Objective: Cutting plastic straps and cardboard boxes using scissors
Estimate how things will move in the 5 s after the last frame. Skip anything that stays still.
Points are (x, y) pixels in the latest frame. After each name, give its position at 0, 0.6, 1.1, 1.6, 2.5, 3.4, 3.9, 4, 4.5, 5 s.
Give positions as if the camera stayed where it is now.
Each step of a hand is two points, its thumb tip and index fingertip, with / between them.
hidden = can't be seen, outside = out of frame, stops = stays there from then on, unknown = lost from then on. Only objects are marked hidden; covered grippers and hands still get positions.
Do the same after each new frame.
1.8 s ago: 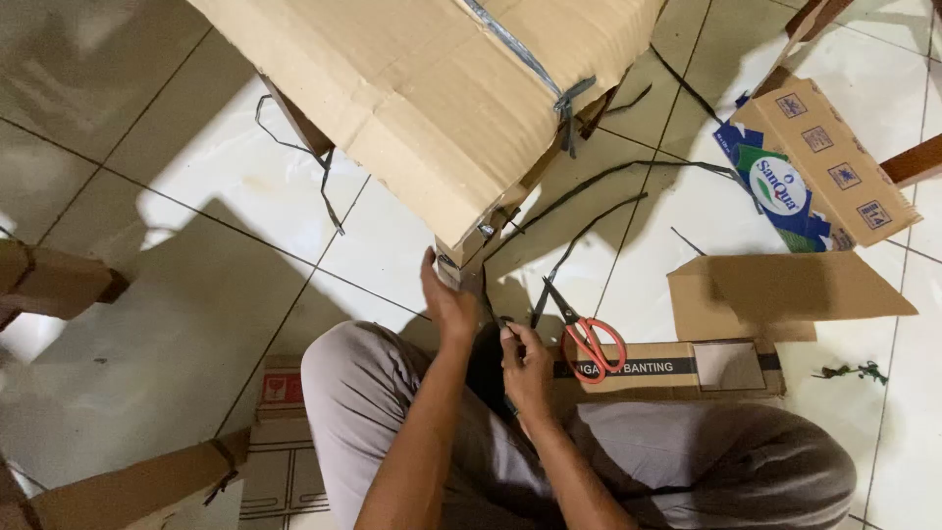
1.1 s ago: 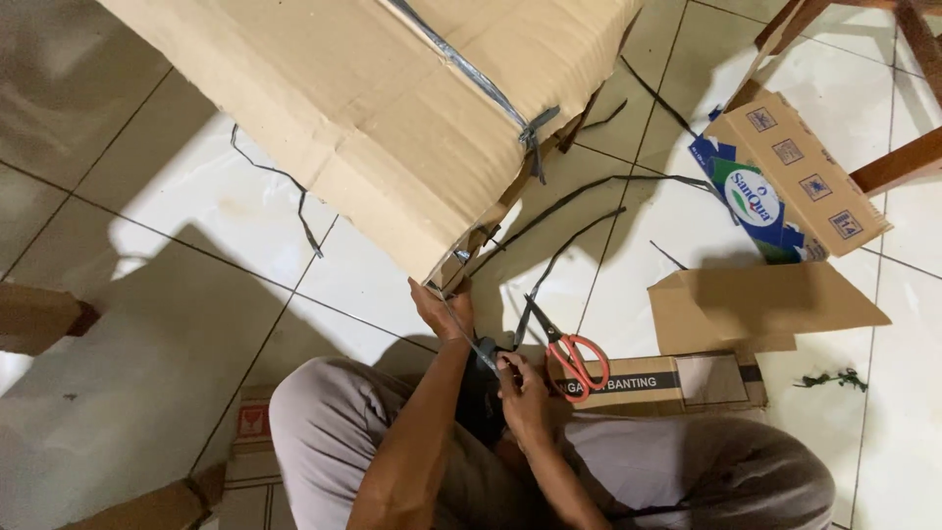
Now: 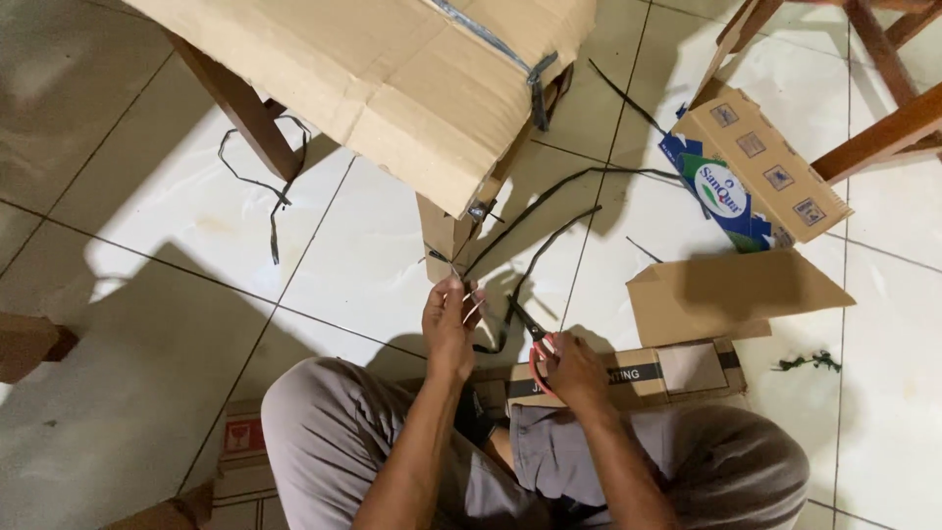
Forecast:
orange-handled scissors: (540, 342) (541, 336) (510, 355) (484, 323) (574, 323) (566, 335) stops
folded plain brown cardboard piece: (734, 293) (734, 293) (734, 293) (734, 293) (734, 293) (734, 293) (784, 306) (786, 306) (783, 316) (783, 316)
short black plastic strap piece: (643, 249) (643, 249) (643, 249) (643, 249) (643, 249) (643, 249) (643, 249) (643, 249) (694, 284) (632, 305)
left hand: (455, 280)/(461, 282) (453, 289)/(456, 294) (442, 289)/(449, 290) (441, 286)/(444, 285) (516, 315)/(524, 310) (536, 344)/(536, 331) (543, 357)/(540, 344) (542, 354)/(540, 342) (544, 357)/(535, 343) (507, 315)/(513, 318)
right hand: (548, 360)/(556, 348) (549, 366)/(561, 345) (508, 371)/(511, 350) (486, 337)/(485, 324) (566, 337)/(586, 337) (582, 344)/(592, 348) (631, 302)/(667, 293) (634, 309)/(673, 302) (645, 301)/(661, 283) (541, 333)/(526, 311)

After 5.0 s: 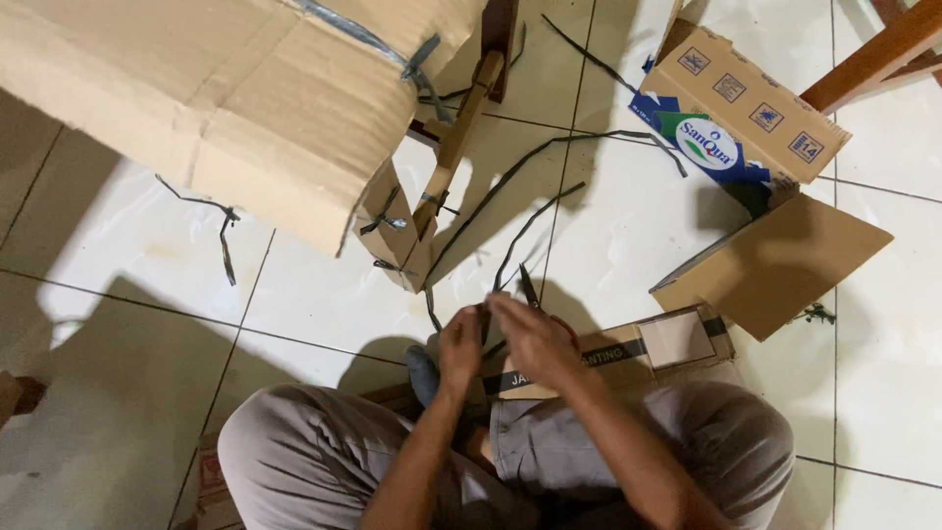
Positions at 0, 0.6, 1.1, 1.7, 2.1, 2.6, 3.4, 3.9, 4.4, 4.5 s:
long black plastic strap: (218, 206) (218, 206) (218, 206) (218, 206) (218, 206) (218, 206) (152, 212) (156, 205) (168, 194) (173, 205)
short black plastic strap piece: (603, 284) (494, 342) (546, 305) (548, 297) hidden hidden hidden hidden hidden hidden
left hand: (471, 309)/(482, 310) (490, 317)/(497, 318) (516, 349)/(523, 359) (474, 322)/(474, 313) (430, 326)/(437, 319) (271, 312)/(278, 303) (224, 285)/(231, 268) (257, 258)/(228, 258) (254, 243)/(257, 247) (254, 254)/(262, 260)
right hand: (507, 325)/(490, 303) (507, 330)/(512, 321) (544, 296)/(522, 315) (543, 310)/(540, 310) (461, 344)/(457, 324) (301, 360)/(300, 349) (261, 320)/(269, 313) (245, 260)/(265, 257) (235, 246)/(254, 246) (223, 240)/(251, 248)

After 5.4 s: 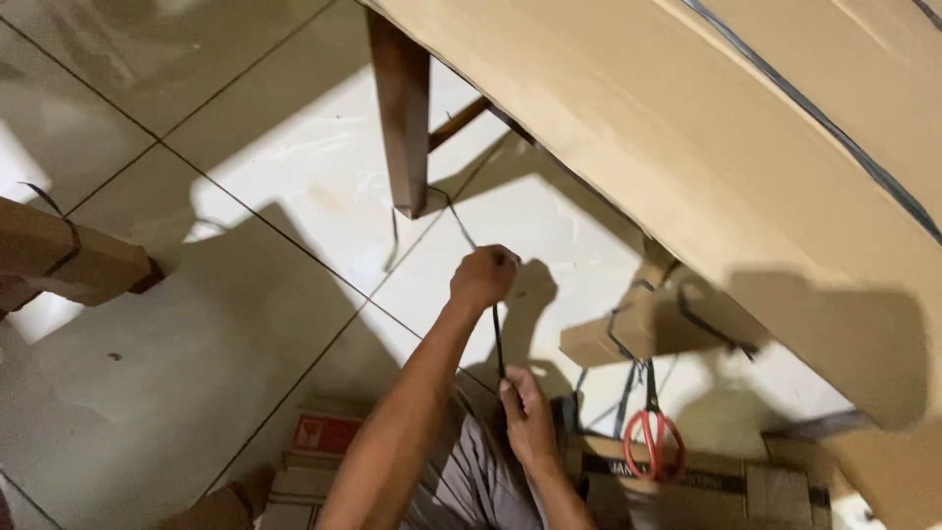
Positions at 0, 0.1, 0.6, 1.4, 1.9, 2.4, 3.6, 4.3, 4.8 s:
long black plastic strap: (468, 238) (490, 250) (533, 320) (537, 322) (579, 374) (604, 371) (607, 367) (610, 363) (604, 354)
left hand: (506, 266)/(517, 270) (541, 304)/(542, 303) (647, 446)/(642, 431) (647, 423)/(648, 418) (651, 446)/(651, 443) (614, 368)/(588, 319) (626, 362)/(608, 325) (640, 376)/(605, 328) (589, 317)/(602, 313)
right hand: (505, 388)/(506, 373) (534, 398)/(538, 374) (678, 415)/(661, 397) (654, 433)/(638, 422) (835, 449)/(811, 445) (641, 393)/(647, 379) (627, 393)/(625, 389) (752, 378)/(716, 364) (605, 369)/(610, 364)

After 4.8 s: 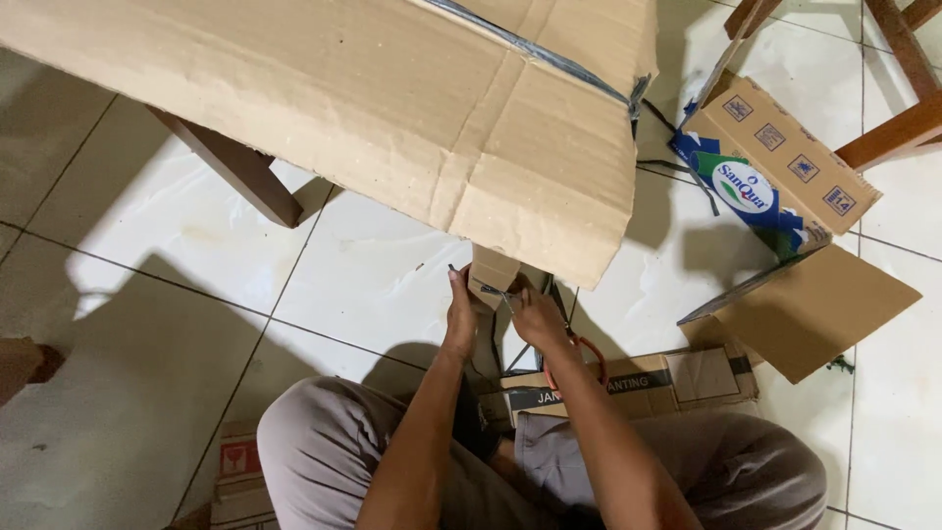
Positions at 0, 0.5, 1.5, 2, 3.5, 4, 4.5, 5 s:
long black plastic strap: (500, 297) (456, 251) (448, 295) (476, 323) (490, 319) stops
left hand: (445, 267)/(473, 260) (452, 261)/(463, 250) (443, 293)/(450, 292) (479, 316)/(478, 321) (495, 342)/(495, 342) (479, 334)/(488, 329) (484, 321)/(487, 332) (483, 325)/(487, 337)
right hand: (511, 311)/(517, 305) (496, 292)/(505, 306) (512, 332)/(508, 314) (507, 357)/(501, 337) (498, 324)/(494, 315) (513, 331)/(507, 326) (511, 343)/(504, 327) (502, 313)/(505, 309)

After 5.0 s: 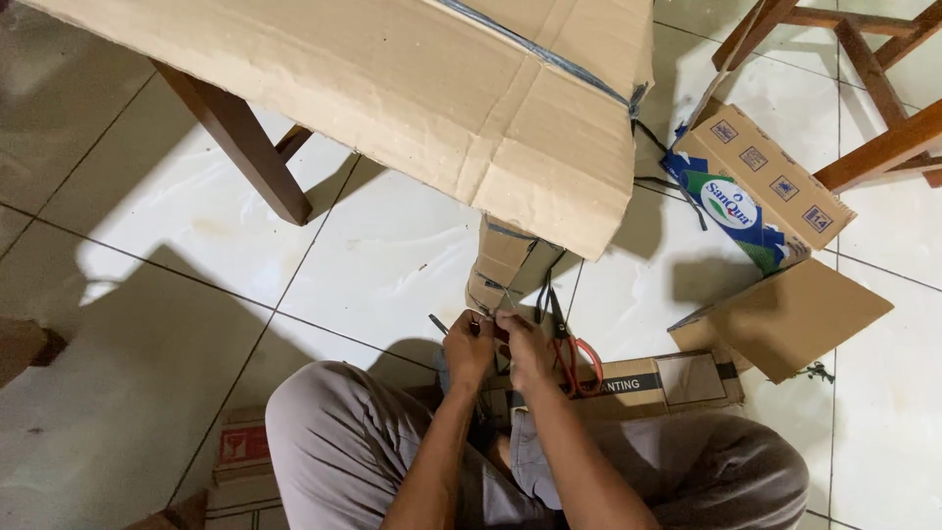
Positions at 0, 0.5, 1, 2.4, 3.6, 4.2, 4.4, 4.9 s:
left hand: (483, 319)/(486, 331) (483, 324)/(486, 331) (480, 324)/(483, 331) (436, 288)/(449, 300) (489, 303)/(496, 315) (490, 313)/(496, 324) stops

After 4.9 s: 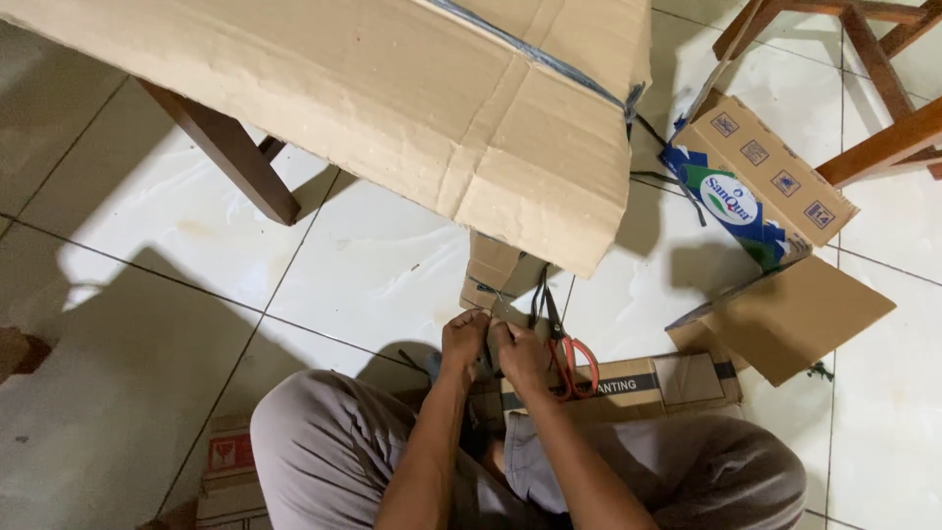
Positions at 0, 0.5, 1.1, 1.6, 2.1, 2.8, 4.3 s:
right hand: (494, 318)/(502, 323) (517, 328)/(520, 319) (487, 324)/(495, 322) (482, 325)/(487, 321) (485, 318)/(479, 316) (503, 323)/(492, 319) (494, 317)/(500, 314)

